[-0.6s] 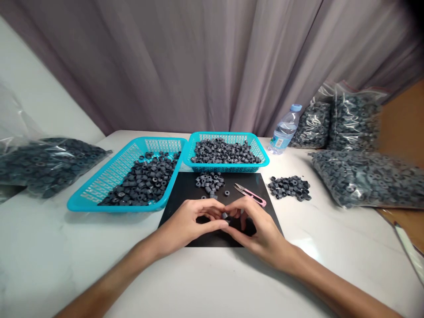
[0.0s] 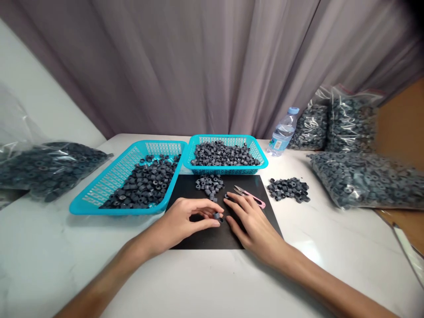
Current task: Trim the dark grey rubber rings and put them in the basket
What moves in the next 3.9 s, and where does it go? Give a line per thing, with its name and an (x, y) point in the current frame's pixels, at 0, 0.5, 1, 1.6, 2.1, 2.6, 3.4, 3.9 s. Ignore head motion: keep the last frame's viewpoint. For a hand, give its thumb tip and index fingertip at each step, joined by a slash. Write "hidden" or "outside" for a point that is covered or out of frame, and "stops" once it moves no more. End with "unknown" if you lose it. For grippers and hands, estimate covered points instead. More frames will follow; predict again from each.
dark grey rubber ring: (225, 196) (228, 211) (225, 218) (226, 212) (226, 213) hidden hidden hidden
left hand: (222, 224)/(224, 215) (172, 179)/(177, 170) (225, 222)/(232, 218) (226, 216)/(226, 221) (227, 218)/(226, 218) (209, 204)/(216, 203) (200, 201)/(205, 202) (223, 207)/(222, 202)
right hand: (230, 217)/(221, 203) (230, 212)/(231, 212) (229, 221)/(233, 210) (231, 216)/(230, 213) (231, 217)/(228, 217) (226, 221)/(225, 212) (243, 201)/(242, 189) (250, 196)/(243, 203)

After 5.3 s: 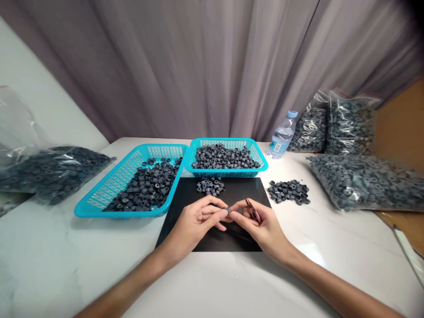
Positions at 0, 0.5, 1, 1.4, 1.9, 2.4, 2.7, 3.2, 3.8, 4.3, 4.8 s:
pink thread snips: (253, 210) (252, 208) (250, 202) (249, 204) (246, 207) (244, 211) (245, 208) (243, 210) (243, 211) (243, 210) (242, 214)
dark grey rubber ring: hidden hidden hidden hidden hidden (225, 219) (220, 212) (222, 209) (224, 211) (222, 210) (219, 206)
dark grey rubber ring: hidden hidden hidden hidden (218, 201) (231, 206) (230, 206) (229, 207) (228, 208) (228, 208) (231, 211)
left hand: (227, 211)/(226, 210) (229, 215)/(227, 214) (173, 180)/(157, 183) (218, 212)/(219, 199) (218, 202)/(220, 201) (231, 210)/(232, 207) (226, 205)/(226, 205) (221, 204)/(226, 206) (222, 207)/(225, 206) (222, 203)/(228, 209) (222, 211)/(221, 202)
right hand: (233, 213)/(231, 216) (235, 210)/(235, 219) (241, 199)/(234, 210) (239, 201)/(233, 212) (237, 203)/(232, 215) (233, 209)/(233, 213) (234, 207)/(235, 213) (232, 210)/(235, 214) (232, 211)/(234, 214) (232, 210)/(235, 214) (230, 214)/(234, 217)

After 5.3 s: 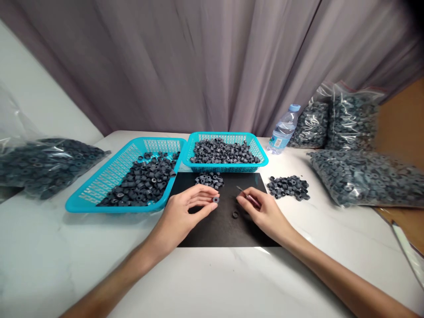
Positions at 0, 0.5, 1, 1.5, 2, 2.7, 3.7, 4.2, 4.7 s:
pink thread snips: (249, 197) (243, 206) (242, 205) (242, 209) (247, 197) (243, 204) (243, 206) (250, 191) (248, 194)
dark grey rubber ring: (235, 215) (232, 212) (229, 210) (227, 207) (223, 209) hidden hidden hidden hidden
dark grey rubber ring: hidden hidden hidden hidden hidden hidden (228, 207) (239, 193) (238, 202)
left hand: (219, 205)/(218, 198) (188, 180)/(189, 179) (190, 181)/(191, 175) (228, 212)/(227, 213) (226, 214)/(228, 206) (216, 204)/(222, 191) (224, 215)/(228, 205) (225, 215)/(232, 206) (226, 205)/(228, 202)
right hand: (239, 197)/(241, 204) (233, 212)/(237, 215) (233, 210)/(236, 215) (230, 206)/(230, 215) (238, 194)/(235, 204) (234, 200)/(232, 210) (232, 205)/(233, 210) (242, 192)/(242, 200) (239, 199)/(238, 205)

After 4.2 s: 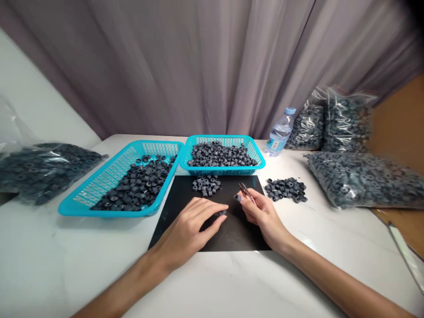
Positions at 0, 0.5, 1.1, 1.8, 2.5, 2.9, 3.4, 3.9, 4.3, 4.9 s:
pink thread snips: (248, 194) (246, 197) (244, 202) (242, 214) (249, 200) (244, 204) (241, 204) stops
dark grey rubber ring: (222, 213) (223, 208) (221, 209) (218, 219) (221, 222) hidden hidden hidden hidden hidden
dark grey rubber ring: (237, 197) (236, 206) (233, 209) (230, 217) (227, 222) hidden hidden hidden hidden hidden
left hand: (223, 219)/(230, 210) (224, 209)/(226, 206) (218, 202)/(226, 205) (222, 208)/(228, 214) (223, 210)/(232, 220) (159, 165)/(161, 164) (213, 200)/(215, 182) (208, 195)/(214, 194) (205, 195)/(212, 188) (211, 194)/(215, 196)
right hand: (240, 196)/(240, 203) (237, 203)/(236, 209) (234, 207)/(233, 211) (231, 216)/(235, 222) (239, 198)/(238, 210) (234, 202)/(233, 214) (233, 204)/(232, 215) stops

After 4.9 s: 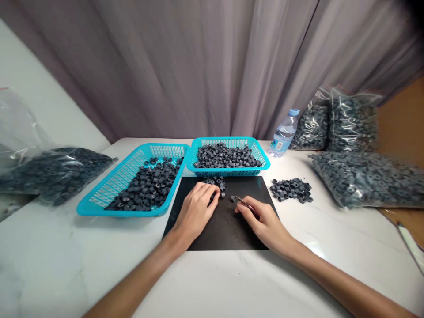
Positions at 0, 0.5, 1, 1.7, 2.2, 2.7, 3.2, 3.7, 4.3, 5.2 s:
pink thread snips: (247, 206) (247, 206) (250, 201) (251, 201) (252, 203) (252, 203) (251, 203) (250, 200) (252, 198) (252, 202)
dark grey rubber ring: hidden (228, 195) (232, 209) (231, 205) (229, 209) (228, 210) (228, 211) stops
dark grey rubber ring: hidden (231, 214) (238, 209) (237, 204) (235, 207) (237, 207) (237, 208) (236, 208) (237, 211) (236, 212)
left hand: (217, 194)/(221, 196) (224, 197)/(226, 196) (236, 212)/(235, 209) (234, 208)/(234, 203) (235, 213)/(235, 208) (229, 211)/(236, 208) (231, 213)/(238, 208) (229, 216)/(237, 215) (230, 218)/(240, 215) (232, 219)/(239, 217)
right hand: (238, 204)/(238, 217) (237, 206)/(238, 214) (240, 201)/(240, 208) (241, 202)/(239, 204) (240, 208)/(238, 204) (240, 208)/(238, 205) (239, 207)/(238, 205) (237, 206)/(236, 206) (240, 207)/(237, 206) (239, 213)/(236, 204)

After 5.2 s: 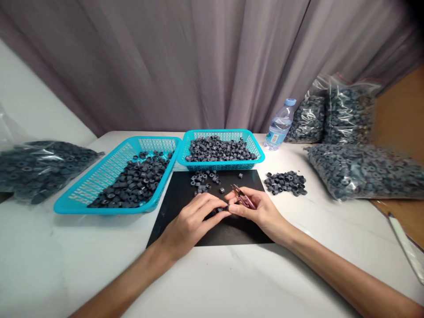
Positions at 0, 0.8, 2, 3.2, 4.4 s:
dark grey rubber ring: (220, 210) hidden hidden (224, 219) hidden
left hand: (222, 215)/(230, 213) (220, 212)/(229, 212) (218, 212)/(228, 213) (228, 210)/(228, 217) (230, 221)/(226, 213)
right hand: (230, 209)/(228, 200) (229, 205)/(227, 199) (231, 204)/(224, 200) (235, 201)/(228, 199) (230, 203)/(234, 211)

